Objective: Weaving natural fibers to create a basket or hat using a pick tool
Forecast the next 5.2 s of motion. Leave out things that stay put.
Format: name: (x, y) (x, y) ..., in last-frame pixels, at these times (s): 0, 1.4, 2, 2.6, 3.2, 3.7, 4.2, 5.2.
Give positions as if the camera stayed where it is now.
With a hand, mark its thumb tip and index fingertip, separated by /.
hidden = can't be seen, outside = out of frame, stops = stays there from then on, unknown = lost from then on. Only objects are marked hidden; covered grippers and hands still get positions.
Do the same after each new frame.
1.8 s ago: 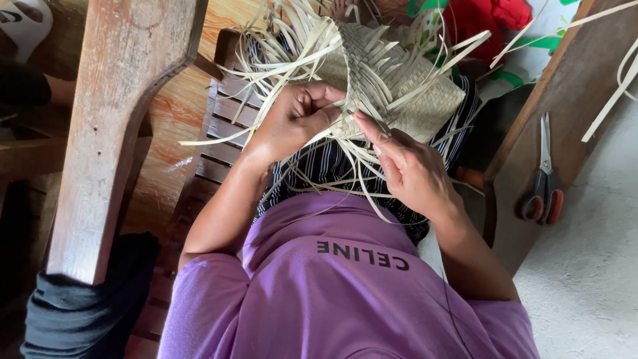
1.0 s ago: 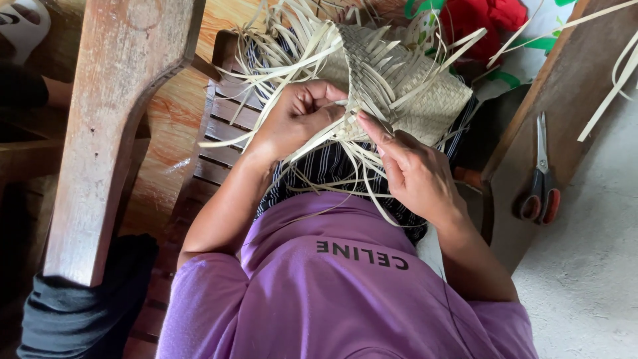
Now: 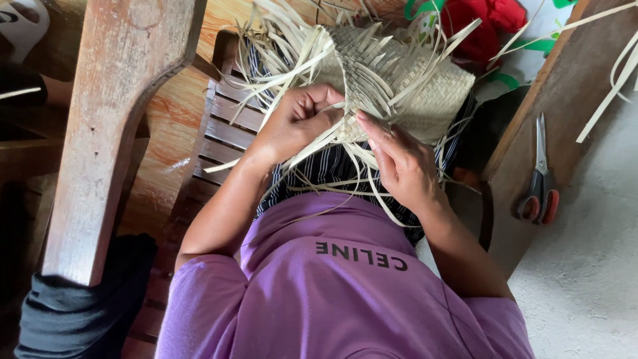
partly woven straw basket: (385, 85) (382, 83) (382, 84) (382, 88) (378, 94) (374, 94) stops
small white pick tool: (382, 129) (368, 121) (370, 124) (367, 132) (360, 144) stops
left hand: (346, 114)/(355, 108) (344, 108)/(359, 95) (341, 130)/(329, 120) (345, 145)/(339, 139) (322, 134)/(332, 133) (338, 126)/(340, 118) (334, 141)/(337, 137) (334, 129)/(334, 123)
right hand: (373, 138)/(352, 115) (366, 132)/(360, 107) (367, 140)/(372, 111) (364, 143)/(366, 116) (357, 156)/(356, 128) stops

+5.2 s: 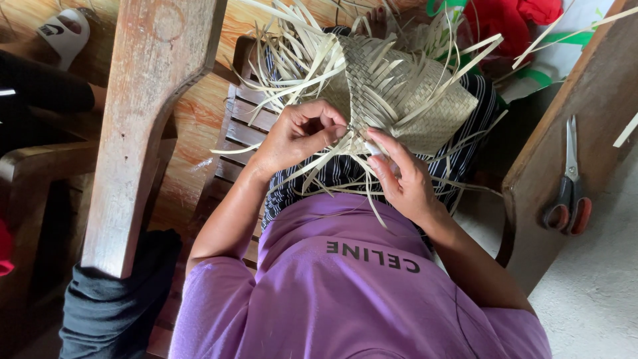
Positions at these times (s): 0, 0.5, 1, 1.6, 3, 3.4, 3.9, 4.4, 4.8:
partly woven straw basket: (384, 97) (383, 95) (390, 103) (388, 103) (394, 101) (390, 94) (400, 101) (394, 100) (391, 98)
small white pick tool: (373, 149) (369, 153) (371, 159) (367, 171) (374, 158) (373, 145) (375, 156) (350, 175) (353, 171)
left hand: (344, 135)/(344, 129) (349, 108)/(348, 128) (349, 140)/(347, 142) (344, 143)/(342, 144) (351, 89)/(348, 98) (344, 87)/(341, 94) (361, 96)/(354, 109) (345, 81)/(330, 103) (348, 120)/(334, 118)
right hand: (368, 161)/(367, 135) (366, 163)/(370, 150) (369, 171)/(367, 151) (369, 178)/(352, 152) (374, 134)/(357, 125) (371, 131)/(364, 119) (383, 127)/(367, 122) (362, 150)/(355, 150) (358, 152)/(356, 153)

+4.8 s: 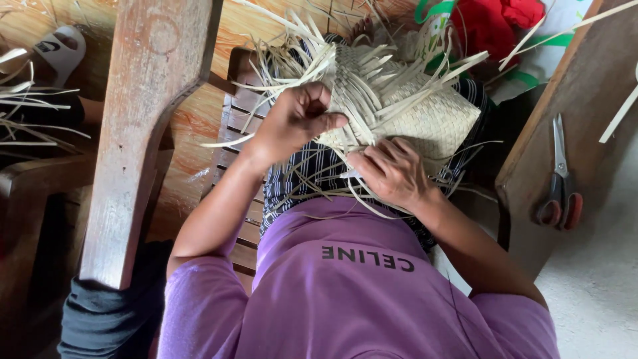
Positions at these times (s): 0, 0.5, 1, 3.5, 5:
partly woven straw basket: (385, 102) (381, 85) (382, 91) (369, 97) (367, 111)
small white pick tool: (351, 174) (382, 143) (370, 158) (385, 175) (476, 100)
left hand: (344, 123)/(330, 122) (361, 121)/(346, 106) (358, 128)/(349, 119) unknown
right hand: (354, 155)/(353, 156) (364, 152)/(371, 137) (356, 161)/(363, 148) (378, 192)/(388, 178) (475, 114)/(482, 85)

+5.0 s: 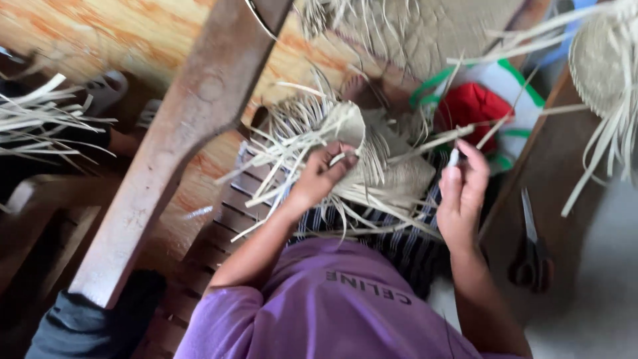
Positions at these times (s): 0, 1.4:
right hand: (453, 168)/(458, 147) (371, 217)/(362, 178)

